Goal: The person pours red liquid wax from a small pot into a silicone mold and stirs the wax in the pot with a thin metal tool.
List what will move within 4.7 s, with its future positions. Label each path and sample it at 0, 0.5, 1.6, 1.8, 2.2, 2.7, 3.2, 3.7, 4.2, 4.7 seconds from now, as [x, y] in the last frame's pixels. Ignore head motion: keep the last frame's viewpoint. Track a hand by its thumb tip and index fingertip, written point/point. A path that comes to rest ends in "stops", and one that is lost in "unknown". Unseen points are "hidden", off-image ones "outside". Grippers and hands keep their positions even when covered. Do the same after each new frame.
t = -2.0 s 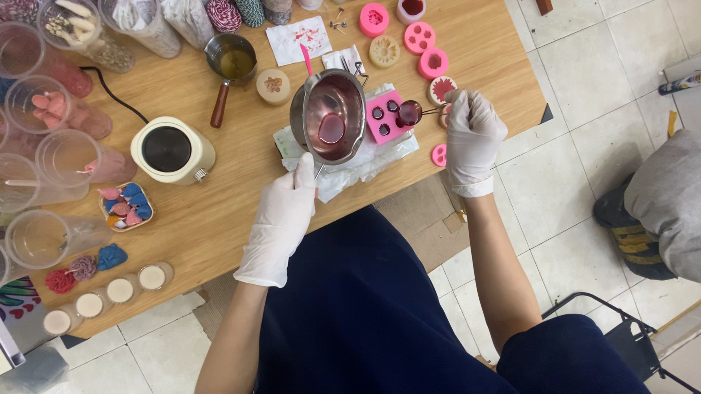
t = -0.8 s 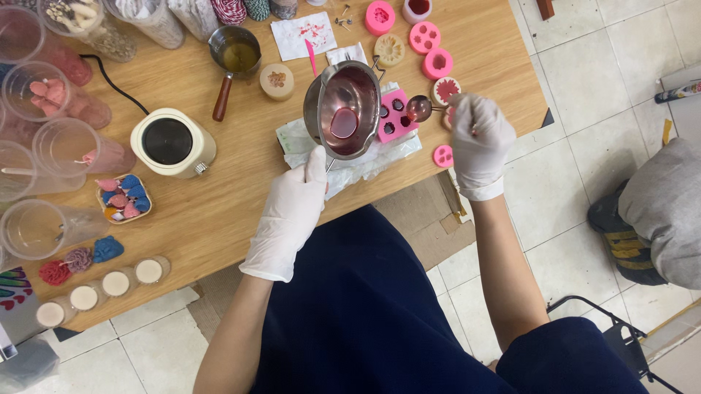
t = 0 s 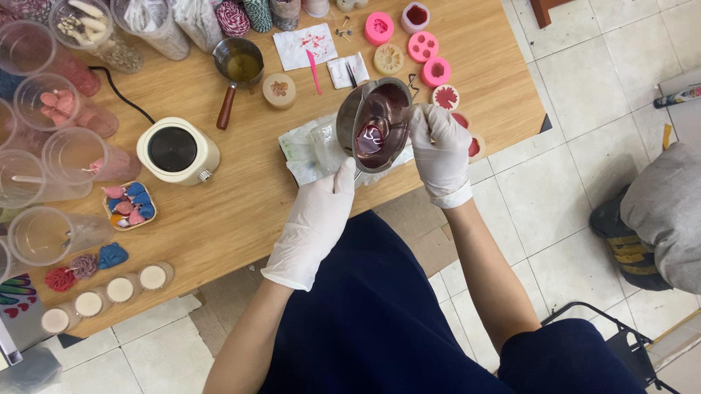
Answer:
stainless steel melting pot: [373, 125] [370, 124] [348, 120] [349, 120] [350, 119] [361, 118] [361, 123] [352, 122] [340, 122] [337, 123]
small metal ladle spoon: [378, 131] [402, 121] [421, 115] [421, 115] [422, 113] [377, 113] [368, 131] [380, 126] [404, 123] [405, 122]
left hand: [352, 159]/[353, 196] [349, 159]/[348, 193] [328, 157]/[331, 190] [329, 155]/[330, 188] [328, 154]/[332, 194] [338, 153]/[341, 192] [340, 158]/[340, 192] [330, 156]/[333, 186] [321, 156]/[326, 193] [318, 156]/[323, 192]
right hand: [412, 113]/[413, 114] [456, 95]/[440, 103] [458, 104]/[456, 107] [452, 108]/[452, 106] [472, 94]/[460, 99] [427, 91]/[417, 96] [403, 109]/[399, 111] [428, 99]/[414, 106] [452, 101]/[442, 105] [443, 106]/[438, 108]

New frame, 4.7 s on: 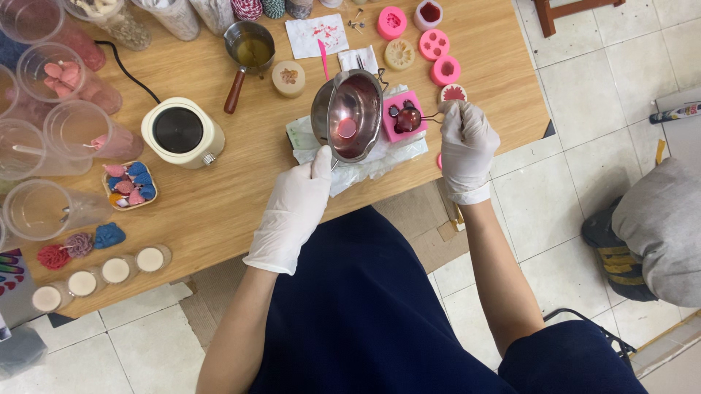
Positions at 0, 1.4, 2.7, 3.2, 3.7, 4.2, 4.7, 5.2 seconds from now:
stainless steel melting pot: [347, 116] [368, 121] [335, 114] stops
small metal ladle spoon: [414, 119] [377, 118] [417, 117] [416, 118] [422, 113] [420, 113] [417, 117] [413, 123]
left hand: [328, 147]/[328, 185] [345, 154]/[341, 189] [313, 146]/[314, 184] [315, 147]/[317, 187] [315, 150]/[315, 190] [316, 149]/[317, 188] stops
right hand: [452, 106]/[448, 107] [398, 120]/[398, 114] [462, 102]/[452, 105] [449, 110]/[449, 105] [477, 94]/[462, 100] [464, 103]/[457, 106] [439, 120]/[436, 115] [421, 131]/[424, 133]

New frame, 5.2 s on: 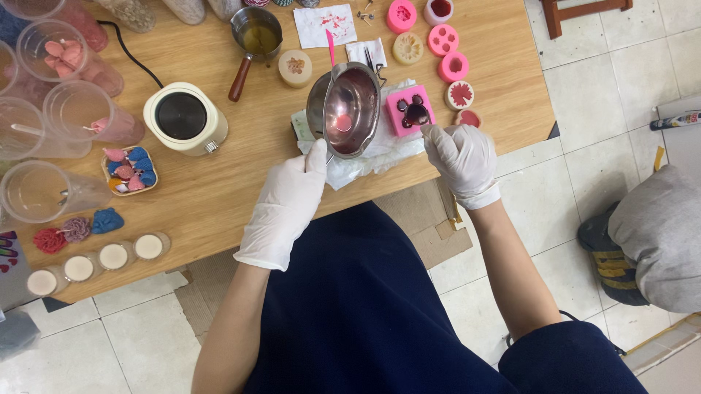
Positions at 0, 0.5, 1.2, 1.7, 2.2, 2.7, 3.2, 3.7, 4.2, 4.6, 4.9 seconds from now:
stainless steel melting pot: [344, 111] [347, 110] [357, 117] [334, 110] [324, 105] stops
small metal ladle spoon: [421, 118] [417, 118] [362, 128] [398, 95] [418, 88] [417, 91] [427, 87] stops
left hand: [322, 142]/[322, 179] [325, 141]/[322, 184] [335, 150]/[333, 186] [314, 142]/[314, 175] [303, 136]/[304, 176] [304, 135]/[305, 174] [304, 138]/[304, 176] [304, 140]/[307, 168] stops
right hand: [428, 127]/[432, 129] [426, 135]/[424, 132] [388, 123]/[388, 121] [461, 73]/[444, 82] [458, 84]/[453, 82] [448, 91]/[446, 88] [482, 75]/[469, 79] [467, 90]/[462, 85] [446, 107]/[445, 97] [441, 113]/[439, 104] [442, 114]/[438, 106]

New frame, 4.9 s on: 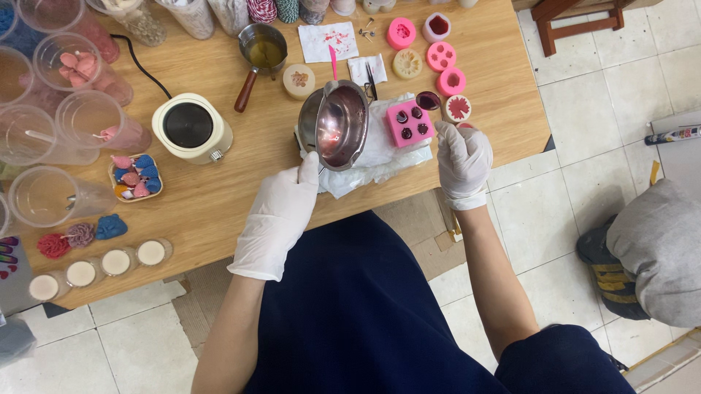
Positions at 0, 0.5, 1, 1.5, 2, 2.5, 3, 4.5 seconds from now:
small metal ladle spoon: [433, 104] [432, 105] [432, 106] [380, 118] [347, 148] [426, 122] [427, 123] [422, 130]
right hand: [443, 131]/[440, 123] [440, 133]/[437, 124] [438, 136]/[435, 127] [422, 128]/[418, 124] [377, 135]/[367, 136] [485, 122]/[468, 122] [456, 141]/[453, 133] [426, 163]/[425, 155]

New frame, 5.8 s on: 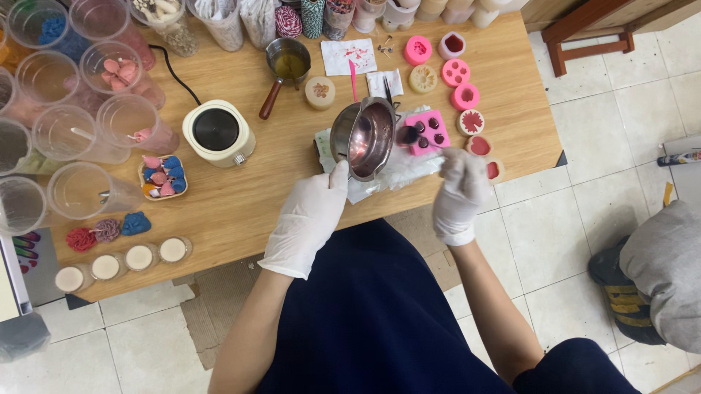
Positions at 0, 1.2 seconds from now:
small metal ladle spoon: [413, 138] [458, 121]
right hand: [453, 156]/[449, 151] [488, 136]/[487, 129]

